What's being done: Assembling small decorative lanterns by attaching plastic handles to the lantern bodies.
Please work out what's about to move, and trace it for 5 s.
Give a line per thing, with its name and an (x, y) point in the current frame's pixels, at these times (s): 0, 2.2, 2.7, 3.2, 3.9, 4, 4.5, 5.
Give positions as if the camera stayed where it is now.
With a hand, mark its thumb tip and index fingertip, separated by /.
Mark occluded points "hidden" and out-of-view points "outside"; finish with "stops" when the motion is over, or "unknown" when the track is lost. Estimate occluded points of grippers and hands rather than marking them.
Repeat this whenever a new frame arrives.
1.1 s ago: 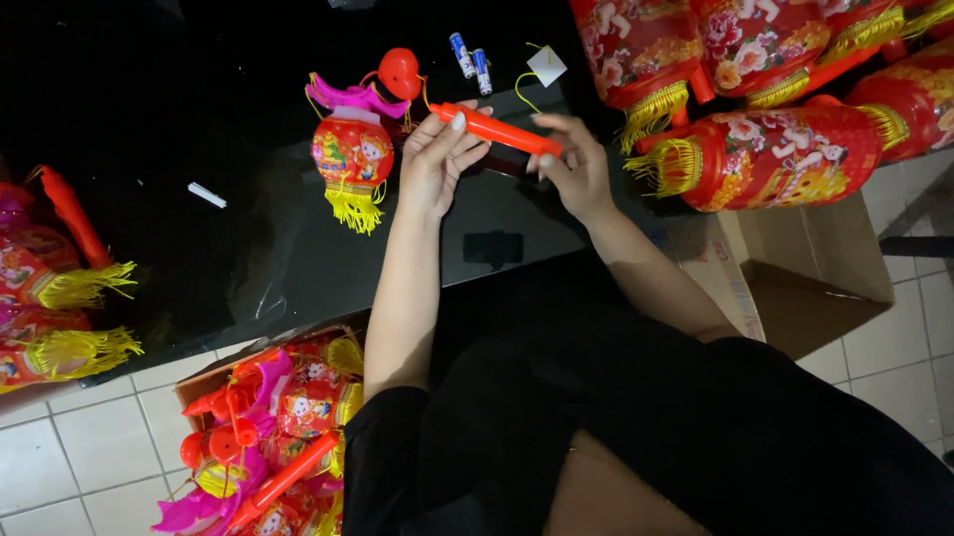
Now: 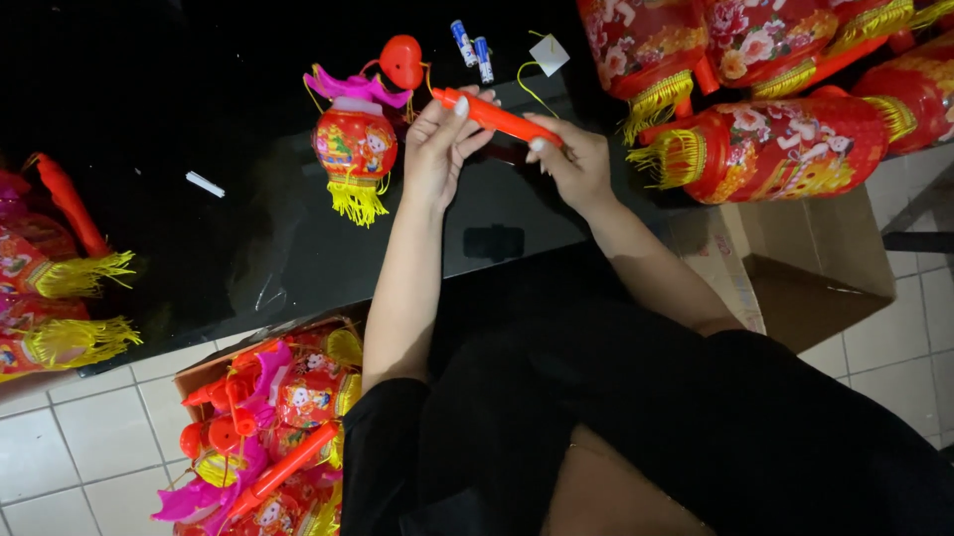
red plastic handle tube: (510, 124) (444, 116) (444, 116) (443, 115) (434, 100) (445, 101) (498, 55) (478, 78)
blue and white battery: (483, 60) hidden hidden (475, 72) (431, 72) (443, 69) (501, 12) hidden
left hand: (465, 107)/(477, 89) (426, 95)/(447, 93) (425, 97)/(445, 99) (425, 98)/(442, 93) (415, 91)/(433, 93) (417, 89)/(437, 87) (444, 31)/(448, 18) (443, 48)/(434, 48)

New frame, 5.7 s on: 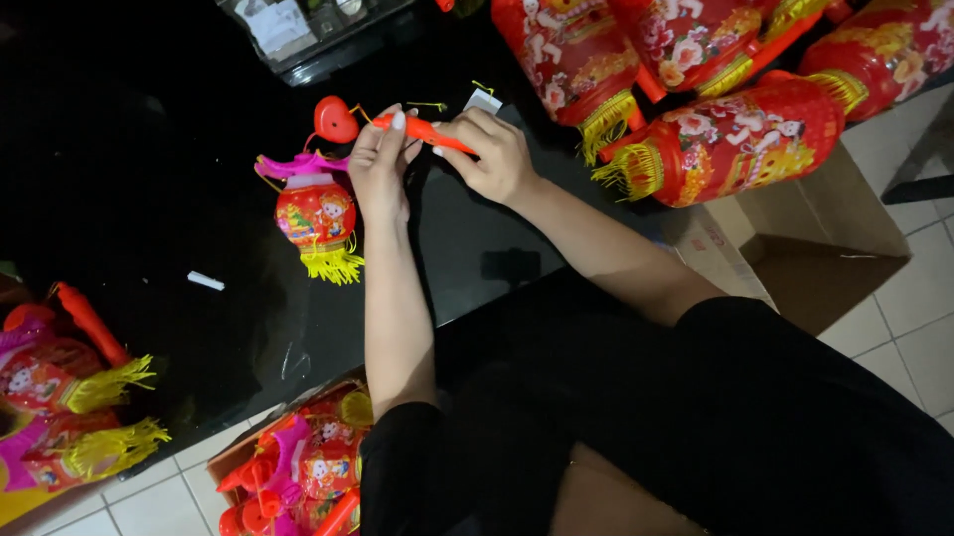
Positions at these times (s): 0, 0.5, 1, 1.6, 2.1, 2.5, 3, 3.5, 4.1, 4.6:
small red lantern with pink top: (316, 211) (316, 211) (316, 211) (316, 211) (316, 211) (316, 211) (340, 163) (359, 158) (397, 206) (402, 209)
red plastic handle tube: (437, 137) (445, 145) (456, 148) (464, 163) (474, 171) (447, 148) (470, 154) (473, 146) (477, 167) (480, 167)
left hand: (403, 118)/(403, 110) (411, 123)/(405, 110) (420, 134)/(413, 104) (426, 139)/(418, 111) (433, 156)/(427, 129) (434, 138)/(418, 122) (425, 165)/(421, 135) (383, 147)/(328, 126) (361, 212)/(383, 185) (371, 212)/(392, 191)
right hand: (438, 141)/(432, 130) (444, 150)/(435, 138) (450, 146)/(443, 141) (453, 142)/(442, 152) (458, 143)/(445, 177) (441, 155)/(439, 147) (454, 144)/(436, 142) (461, 125)/(447, 139) (476, 148)/(462, 175) (478, 148)/(465, 173)

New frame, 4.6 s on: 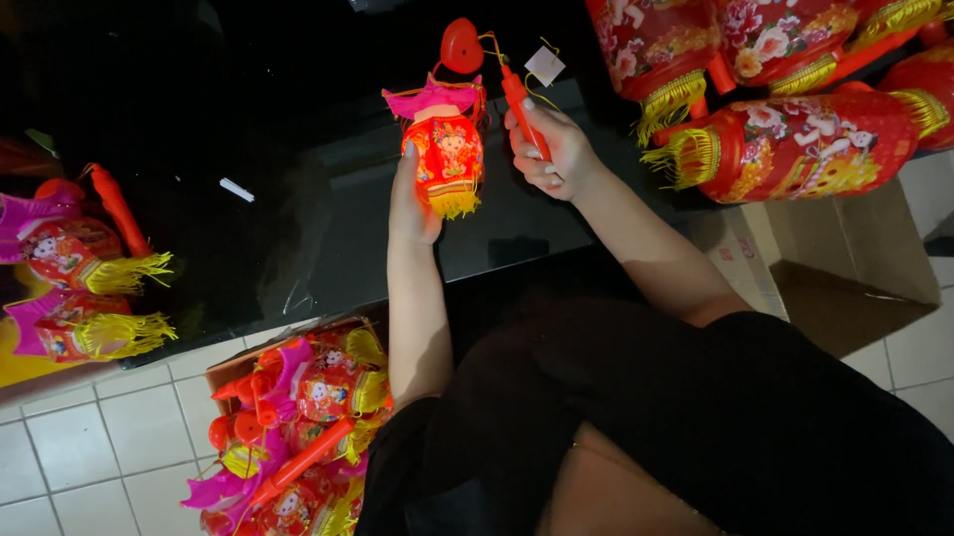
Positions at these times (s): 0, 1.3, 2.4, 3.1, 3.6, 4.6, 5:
small red lantern with pink top: (443, 149) (500, 182) (506, 212) (475, 183) (474, 201) (394, 177) (344, 124)
red plastic handle tube: (528, 122) hidden (560, 161) (544, 180) (552, 195) (542, 162) (526, 129)
left hand: (411, 147)/(433, 134) (509, 238)/(479, 160) (496, 236)/(482, 187) (420, 194)/(493, 189) (494, 258)/(465, 194) (418, 191)/(363, 172) (507, 140)/(494, 142)
right hand: (530, 102)/(511, 126) (544, 174)/(544, 162) (554, 183)/(546, 162) (556, 149)/(531, 161) (553, 182)/(539, 162) (527, 132)/(511, 138) (513, 100)/(497, 118)

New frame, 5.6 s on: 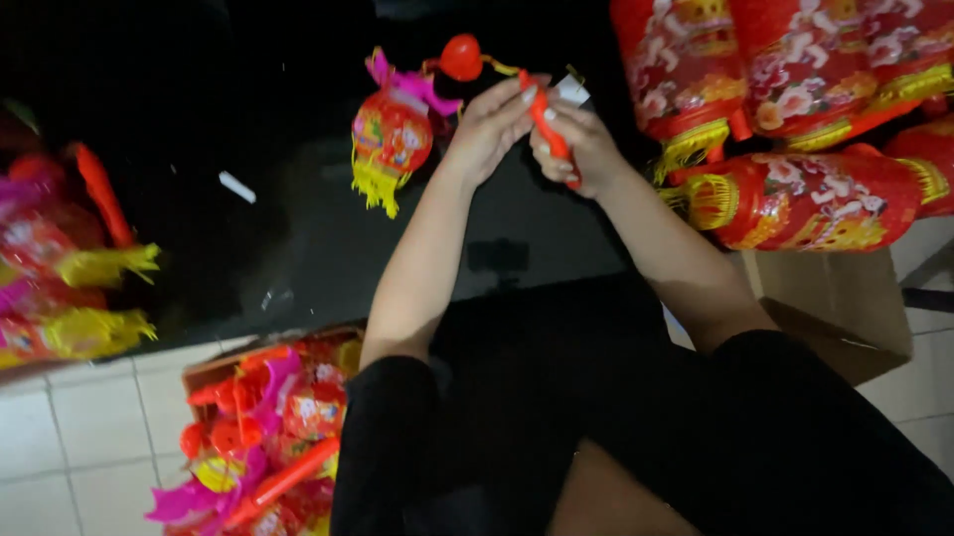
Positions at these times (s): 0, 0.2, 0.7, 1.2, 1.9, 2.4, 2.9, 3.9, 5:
red plastic handle tube: (553, 137) (552, 142) (552, 145) (530, 120) (544, 102) (546, 102) (547, 98) (482, 170) (489, 106)
left hand: (530, 100)/(545, 81) (530, 101)/(543, 81) (532, 107)/(546, 86) (498, 88)/(502, 64) (494, 83)/(496, 67) (496, 83)/(496, 69) (492, 80)/(494, 68) (447, 76)/(462, 68) (456, 77)/(468, 67)
right hand: (542, 113)/(539, 128) (547, 111)/(534, 127) (547, 113)/(541, 141) (544, 116)/(520, 132) (560, 110)/(562, 107) (562, 102)/(562, 125) (566, 102)/(565, 116) (494, 179)/(479, 182) (476, 103)/(482, 78)

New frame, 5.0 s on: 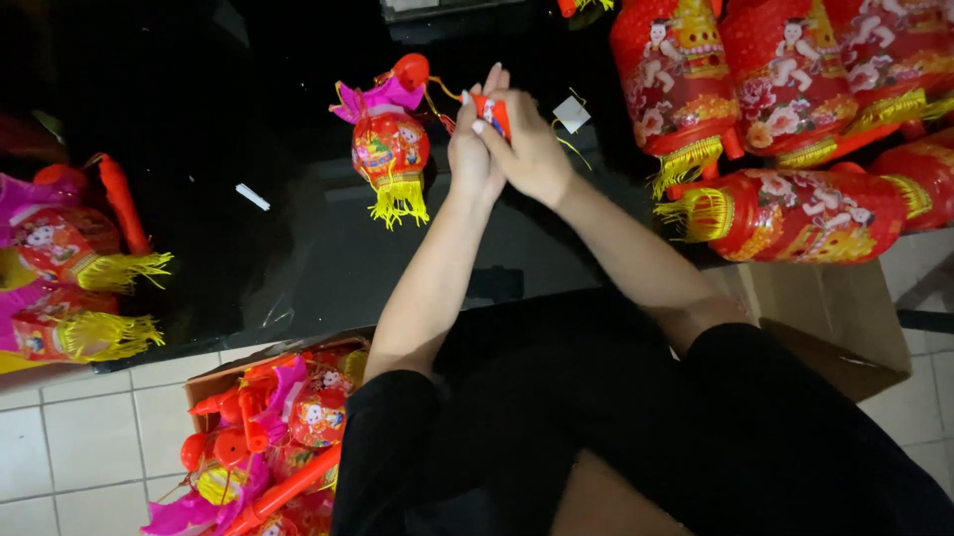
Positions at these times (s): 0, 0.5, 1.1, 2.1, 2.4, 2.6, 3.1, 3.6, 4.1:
red plastic handle tube: (499, 122) (520, 134) (564, 91) (514, 130) (524, 123) (517, 119) (520, 120) (533, 124) (537, 119)
blue and white battery: (489, 116) (503, 118) (528, 88) stops
left hand: (468, 97)/(479, 88) (462, 97)/(473, 91) (485, 87)/(479, 96) (464, 87)/(467, 77) (476, 92)/(477, 72) (472, 91)/(472, 72) (484, 96)/(483, 72) (489, 97)/(486, 67) (502, 102)/(496, 71)
right hand: (488, 119)/(494, 96) (509, 133)/(500, 96) (550, 77)/(547, 67) (523, 141)/(526, 137) (539, 133)/(536, 119) (535, 132)/(534, 115) (534, 125)/(532, 146) (527, 134)/(536, 115) (531, 128)/(536, 104)

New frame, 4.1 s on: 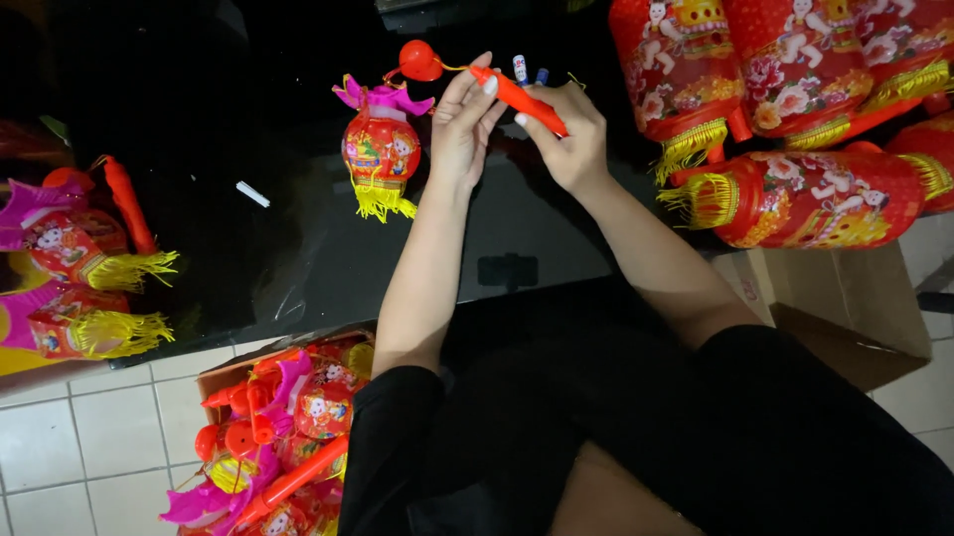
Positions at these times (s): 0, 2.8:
left hand: (493, 89)/(487, 57) (208, 495)/outside

